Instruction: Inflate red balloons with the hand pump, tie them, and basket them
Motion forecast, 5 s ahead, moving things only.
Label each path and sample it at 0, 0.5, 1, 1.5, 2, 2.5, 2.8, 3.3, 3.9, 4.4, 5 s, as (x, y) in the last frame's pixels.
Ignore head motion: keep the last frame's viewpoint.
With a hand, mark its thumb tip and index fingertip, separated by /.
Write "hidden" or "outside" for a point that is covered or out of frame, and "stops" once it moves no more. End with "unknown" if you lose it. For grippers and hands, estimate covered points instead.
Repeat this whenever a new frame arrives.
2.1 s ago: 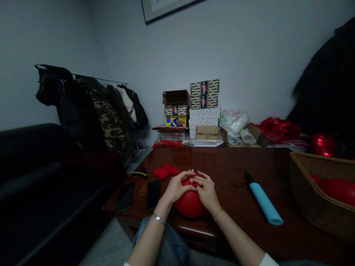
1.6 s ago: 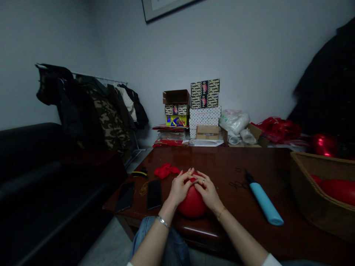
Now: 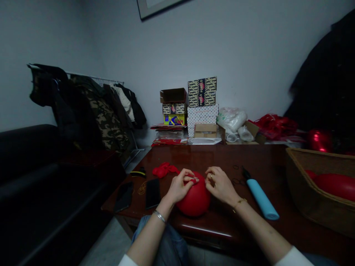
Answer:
inflated red balloon: (193, 195) (195, 194) (192, 194) (192, 194) (190, 196) (190, 197) (189, 196) (189, 197) (188, 200) (186, 197) (191, 192)
left hand: (195, 181)/(193, 176) (194, 177)/(194, 176) (192, 175)/(188, 177) (185, 171)/(186, 173) (186, 184)/(188, 185) (185, 187)/(191, 187) (185, 179)/(186, 180) (184, 189)/(179, 194) (182, 176)/(182, 169) (191, 186)/(191, 173) (189, 186)/(193, 185)
right hand: (208, 182)/(208, 186) (202, 176)/(198, 167) (191, 180)/(193, 169) (189, 181)/(187, 181) (184, 184)/(187, 186) (184, 187)/(184, 187) (185, 186)/(185, 186) (190, 183)/(189, 184) (190, 181)/(190, 181) (189, 182)/(186, 179) (196, 179)/(191, 171)

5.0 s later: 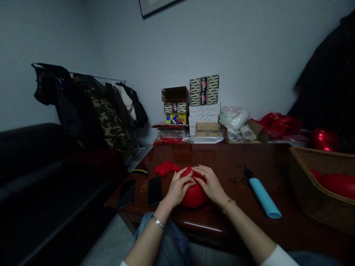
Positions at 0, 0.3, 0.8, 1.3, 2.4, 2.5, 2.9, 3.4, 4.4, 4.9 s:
inflated red balloon: (193, 190) (194, 190) (193, 189) (194, 189) (192, 191) (192, 191) (192, 192) (191, 192) (183, 187) (187, 191)
left hand: (191, 183)/(195, 183) (193, 186)/(194, 186) (186, 174)/(188, 175) (189, 177)/(192, 176) (189, 182)/(190, 181) (187, 183)/(190, 183) (187, 184)/(190, 183) (188, 187)/(195, 186) (183, 185)/(183, 175) (181, 172)/(183, 173)
right hand: (198, 177)/(193, 169) (195, 180)/(188, 177) (202, 185)/(199, 187) (198, 170)/(196, 163) (187, 182)/(187, 183) (186, 183)/(187, 183) (186, 183)/(187, 184) (186, 185)/(184, 183) (187, 181)/(185, 181) (186, 181)/(186, 176)

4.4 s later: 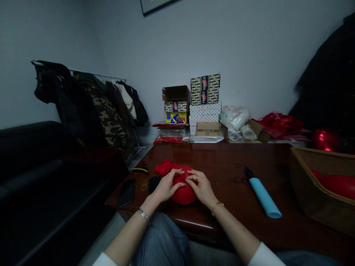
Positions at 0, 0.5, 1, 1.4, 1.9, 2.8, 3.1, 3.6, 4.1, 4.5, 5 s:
inflated red balloon: (184, 186) (188, 191) (191, 189) (195, 189) (197, 190) (199, 195) stops
left hand: (184, 184)/(184, 174) (182, 171)/(183, 173) (185, 167)/(187, 168) (189, 167)/(192, 167) (189, 167)/(190, 166) (197, 169)/(196, 165) (196, 176)/(197, 170) (194, 179)/(197, 172) (194, 176)/(196, 173) (194, 175)/(195, 172) (195, 177)/(198, 173)
right hand: (188, 180)/(186, 181) (186, 180)/(186, 175) (191, 175)/(189, 173) (193, 175)/(189, 173) (196, 172)/(193, 172) (196, 171)/(196, 174) (202, 167)/(198, 172) (200, 167)/(198, 176) stops

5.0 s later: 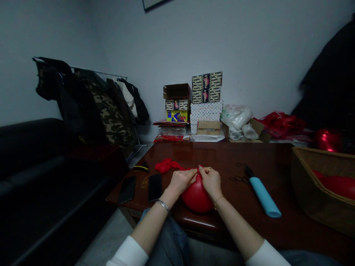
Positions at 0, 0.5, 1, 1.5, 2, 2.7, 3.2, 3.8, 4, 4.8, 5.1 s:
inflated red balloon: (197, 192) (197, 190) (195, 190) (198, 176) (215, 166) (264, 157) (318, 158) outside outside outside outside
left hand: (195, 175)/(198, 172) (202, 182)/(196, 166) (197, 190)/(190, 169) (201, 193)/(195, 161) (221, 186)/(219, 155) (277, 180)/(283, 144) (350, 187)/outside outside outside outside outside
right hand: (201, 166)/(199, 175) (201, 170)/(198, 170) (202, 201)/(205, 171) (205, 188)/(210, 162) (227, 180)/(238, 158) (285, 177)/(319, 153) outside outside outside outside outside

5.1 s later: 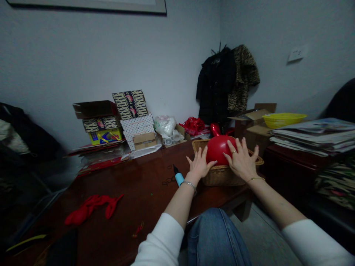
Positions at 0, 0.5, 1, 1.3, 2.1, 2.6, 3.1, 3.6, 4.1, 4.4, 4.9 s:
inflated red balloon: (221, 150) (212, 157) stops
light blue hand pump: (181, 180) (181, 180) (181, 180) (181, 180) (181, 180) (181, 180) (181, 180) (181, 180) (181, 186) (180, 184) (156, 193)
uninflated red balloon: (104, 199) (104, 199) (104, 199) (104, 199) (104, 199) (104, 199) (109, 199) (113, 198) (118, 197) (128, 193) (128, 192)
left hand: (216, 162)/(207, 147) (211, 161)/(206, 149) (203, 165)/(196, 152) (193, 168)/(187, 155) unknown
right hand: (226, 155)/(229, 142) (223, 157)/(222, 147) (215, 160)/(216, 147) (204, 163)/(207, 148) (161, 184)/(160, 172) (149, 194)/(148, 182) (162, 188)/(161, 178) (172, 186)/(175, 176) (178, 186)/(181, 177) (181, 185)/(183, 176) (161, 196)/(156, 184)

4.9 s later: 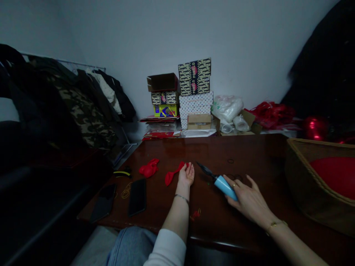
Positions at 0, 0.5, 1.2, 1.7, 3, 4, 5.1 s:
light blue hand pump: (229, 190) (226, 193) (221, 194) (218, 195) (211, 192) (219, 201) (224, 213)
uninflated red balloon: (182, 166) (186, 168) (189, 170) (187, 170) (184, 166) (182, 153) (176, 157)
left hand: (187, 165)/(187, 164) (193, 165)/(194, 164) (193, 165)/(200, 165) (190, 163)/(197, 166) (189, 161)/(193, 166) (187, 158)/(193, 165) (179, 159)/(186, 166)
right hand: (229, 194)/(224, 176) (228, 197)/(221, 179) (223, 198)/(219, 181) (220, 198)/(216, 181) (218, 202)/(213, 183) (225, 210)/(221, 190) (232, 226)/(229, 206)

